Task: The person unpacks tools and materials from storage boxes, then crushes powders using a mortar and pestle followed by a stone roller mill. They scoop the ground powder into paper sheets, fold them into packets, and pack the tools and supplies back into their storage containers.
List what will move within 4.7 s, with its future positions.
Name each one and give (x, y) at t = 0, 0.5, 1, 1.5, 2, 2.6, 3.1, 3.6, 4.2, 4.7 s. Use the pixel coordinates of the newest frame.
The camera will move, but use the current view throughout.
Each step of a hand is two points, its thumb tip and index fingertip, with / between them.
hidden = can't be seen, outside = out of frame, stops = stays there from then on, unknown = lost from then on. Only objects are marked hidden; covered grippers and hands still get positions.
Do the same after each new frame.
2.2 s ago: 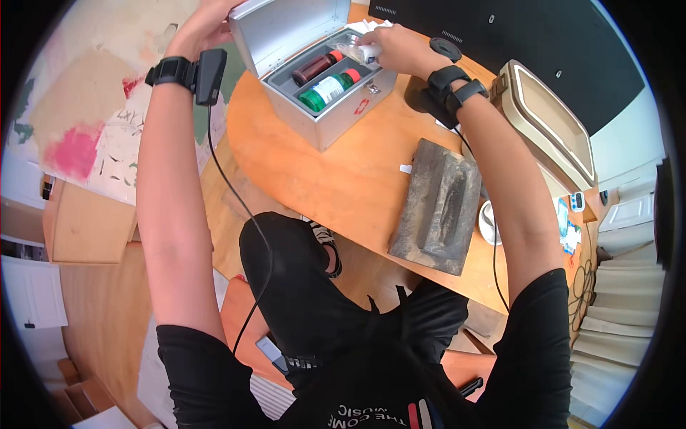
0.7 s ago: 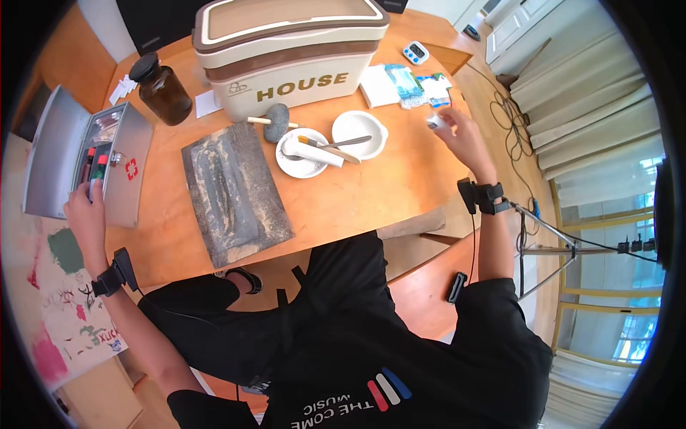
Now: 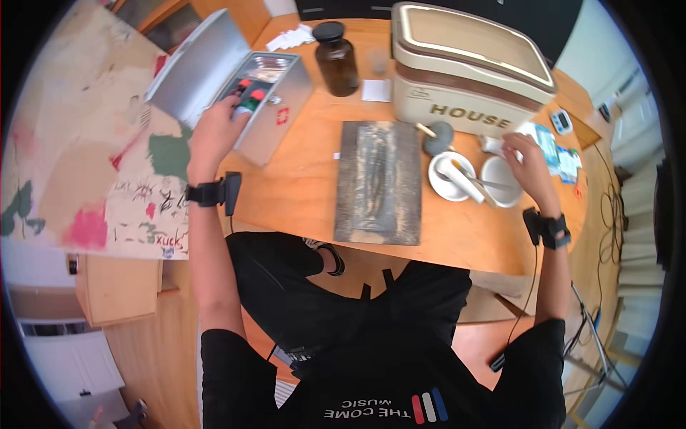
green bottle with red cap: (249, 104) (249, 104) (242, 112) (243, 84) (514, 191) (576, 198) (584, 206) stops
brown bottle with red cap: (238, 90) (238, 90) (238, 90) (238, 90) (238, 90) (238, 90) (232, 96) (219, 91) (523, 222) (575, 222)
left hand: (243, 112)/(236, 100) (253, 103)/(251, 91) (248, 94)/(242, 85) (225, 66)/(221, 59) (504, 193)/(517, 156) (213, 109)/(205, 107) (233, 108)/(218, 102) (215, 97)/(203, 84) (483, 248)/(513, 201) (130, 294)/(125, 173)
right hand: (508, 152)/(507, 148) (502, 165)/(501, 153) (497, 176)/(495, 170) (521, 176)/(521, 170) (500, 198)/(524, 163) (580, 203)/(590, 199) (573, 211)/(582, 202) (535, 202)/(544, 187) (523, 224)/(549, 197) (575, 213)/(587, 213)

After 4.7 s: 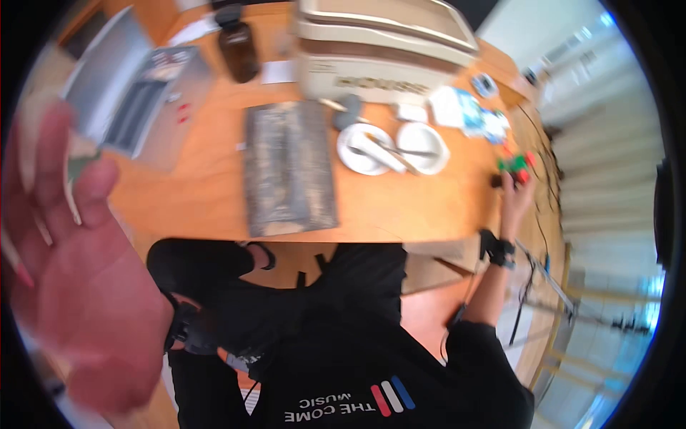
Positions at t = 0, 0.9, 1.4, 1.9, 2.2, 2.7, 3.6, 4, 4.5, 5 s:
clear bag of cotton swabs: (164, 64) (164, 64) (165, 64) (161, 60) (158, 23) (430, 123) (490, 140) (482, 152) (485, 160) (485, 160)
grey plastic divided tray: (141, 102) (141, 102) (141, 102) (141, 102) (141, 102) (141, 102) (141, 102) (141, 102) (147, 94) outside
right hand: (507, 171)/(521, 169) (268, 82)/(256, 46) (159, 68)/(165, 50) (157, 65)/(163, 47) (150, 34)/(163, 25) (419, 143)/(428, 131) (480, 162)/(481, 164) (470, 151)/(476, 140) (424, 173)/(426, 160) (434, 205)/(440, 199)

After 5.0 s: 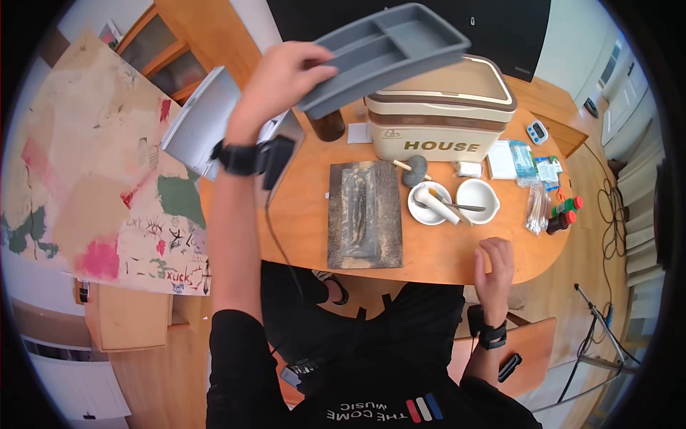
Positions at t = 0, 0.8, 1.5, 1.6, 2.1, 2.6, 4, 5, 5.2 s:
grey plastic divided tray: (384, 56) (444, 71) (444, 71) (444, 71) (444, 71) (444, 71) (457, 66) (244, 137) (246, 138)
stack of white paper packets: hidden (255, 135) (264, 127) (265, 125) (243, 122) (261, 160) (469, 244) stops
left hand: (331, 71)/(324, 63) (254, 99)/(251, 101) (259, 136)/(257, 134) (259, 135)/(256, 132) (230, 123)/(227, 126) (244, 159)/(245, 150) (435, 95)/(432, 86) (249, 156)/(246, 157) (254, 151)/(250, 154)
right hand: (480, 251)/(485, 245) (470, 261)/(473, 257) (470, 258)/(474, 255) (470, 259)/(473, 255) (471, 256)/(473, 253) (451, 266)/(455, 258) (466, 253)/(469, 249) stops

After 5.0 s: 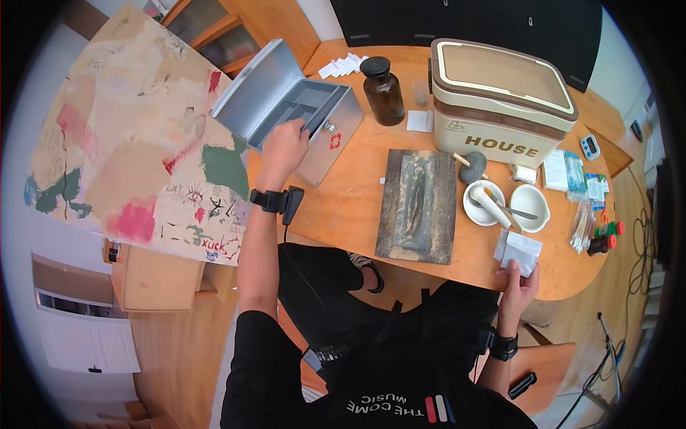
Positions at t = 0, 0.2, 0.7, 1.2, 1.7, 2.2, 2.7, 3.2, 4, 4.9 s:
silver first aid box with hinged lid: (300, 120) (300, 120) (300, 120) (315, 127) stops
stack of white paper packets: (519, 251) (518, 251) (518, 251) (517, 251) (506, 257) (458, 231) (420, 210) (448, 235) (459, 241) (459, 241)
rectangular grooved stone mill base: (416, 205) (416, 205) (416, 205) (416, 205) (416, 205) (418, 205) (387, 189) stops
stone roller wheel with wooden axle: (472, 166) (472, 166) (472, 166) (472, 166) (472, 166) (472, 166) (472, 166) (472, 166) (455, 170) (450, 163)
metal spoon and wooden brush: (507, 210) (507, 210) (507, 210) (507, 210) (507, 210) (507, 210) (507, 210) (507, 210) (494, 196) (489, 208)
left hand: (306, 131)/(302, 132) (311, 127)/(306, 129) (319, 119)/(303, 129) (302, 120)/(280, 102) (315, 146)/(307, 115) (358, 199)/(370, 177) (333, 180)/(347, 165) (471, 195)/(481, 162) (452, 172)/(458, 159) (461, 206)/(468, 177)
right hand: (515, 260)/(517, 255) (513, 260)/(516, 255) (513, 260)/(515, 256) (512, 261)/(515, 256) (502, 266)/(505, 259) (459, 241)/(457, 223) (426, 222)/(422, 211) (454, 242)/(467, 232) (505, 220)/(505, 212) (504, 217)/(504, 212)

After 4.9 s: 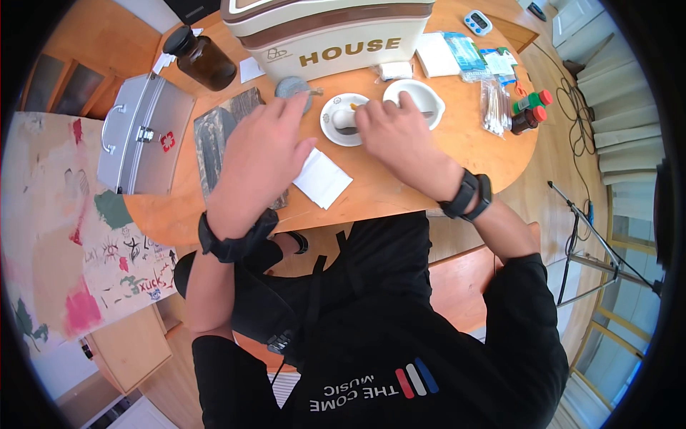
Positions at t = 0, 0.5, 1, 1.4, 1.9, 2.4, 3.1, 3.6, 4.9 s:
white paper packet: hidden (324, 173) (318, 166) (339, 145) (325, 156) (324, 162) (327, 189) (331, 196) (342, 113)
white ceramic pestle: (347, 120) (407, 106) (407, 103) (422, 106) stops
metal spoon and wooden brush: (357, 124) (416, 114) (415, 116) (443, 114) stops
left hand: (306, 141)/(302, 103) (302, 164)/(306, 147) (303, 148)/(300, 144) (320, 138)/(319, 136) (312, 140)/(314, 132) (305, 129)/(312, 118) (322, 192)/(353, 179) (345, 234)/(349, 174) (323, 127)/(337, 109)
right hand: (379, 128)/(376, 122) (440, 112)/(431, 107) (433, 113)/(430, 109) (357, 165)/(336, 151) (345, 169)/(338, 165) (343, 159)/(343, 155) (343, 194)/(339, 184) (369, 209)/(367, 199) (440, 153)/(445, 143)

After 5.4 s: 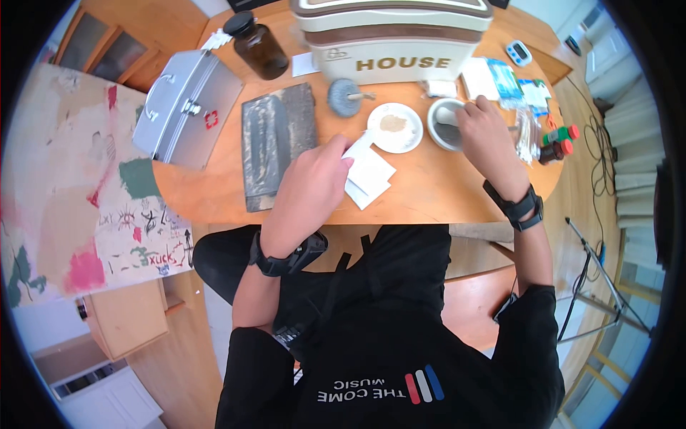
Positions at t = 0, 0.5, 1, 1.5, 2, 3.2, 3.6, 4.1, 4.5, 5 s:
white paper packet: (359, 147) (234, 148) (237, 173) stops
white ceramic pestle: (449, 116) (416, 175) stops
metal spoon and wooden brush: (481, 136) (481, 136) (481, 136) (467, 124) (481, 127) (492, 141) (503, 139) (503, 142) (438, 140) (396, 126)
small white dish: (394, 128) (394, 128) (394, 128) (394, 128) (401, 128) (457, 121) (460, 123) (439, 117) (401, 137) (388, 123)
left hand: (351, 160)/(346, 153) (224, 152)/(217, 133) (224, 177)/(212, 166) (319, 150)/(308, 118) (412, 146)/(400, 108) (451, 128)/(489, 118) (454, 127)/(499, 111) (435, 141)/(464, 90) (407, 160)/(401, 100) (396, 143)/(382, 95)
right hand: (469, 126)/(467, 125) (433, 187)/(426, 170) (443, 174)/(441, 156) (488, 141)/(487, 137) (495, 152)/(496, 149) (501, 167)/(503, 162) (505, 164)/(509, 156) (504, 164)/(508, 157) (466, 165)/(468, 158) (419, 147)/(422, 142)

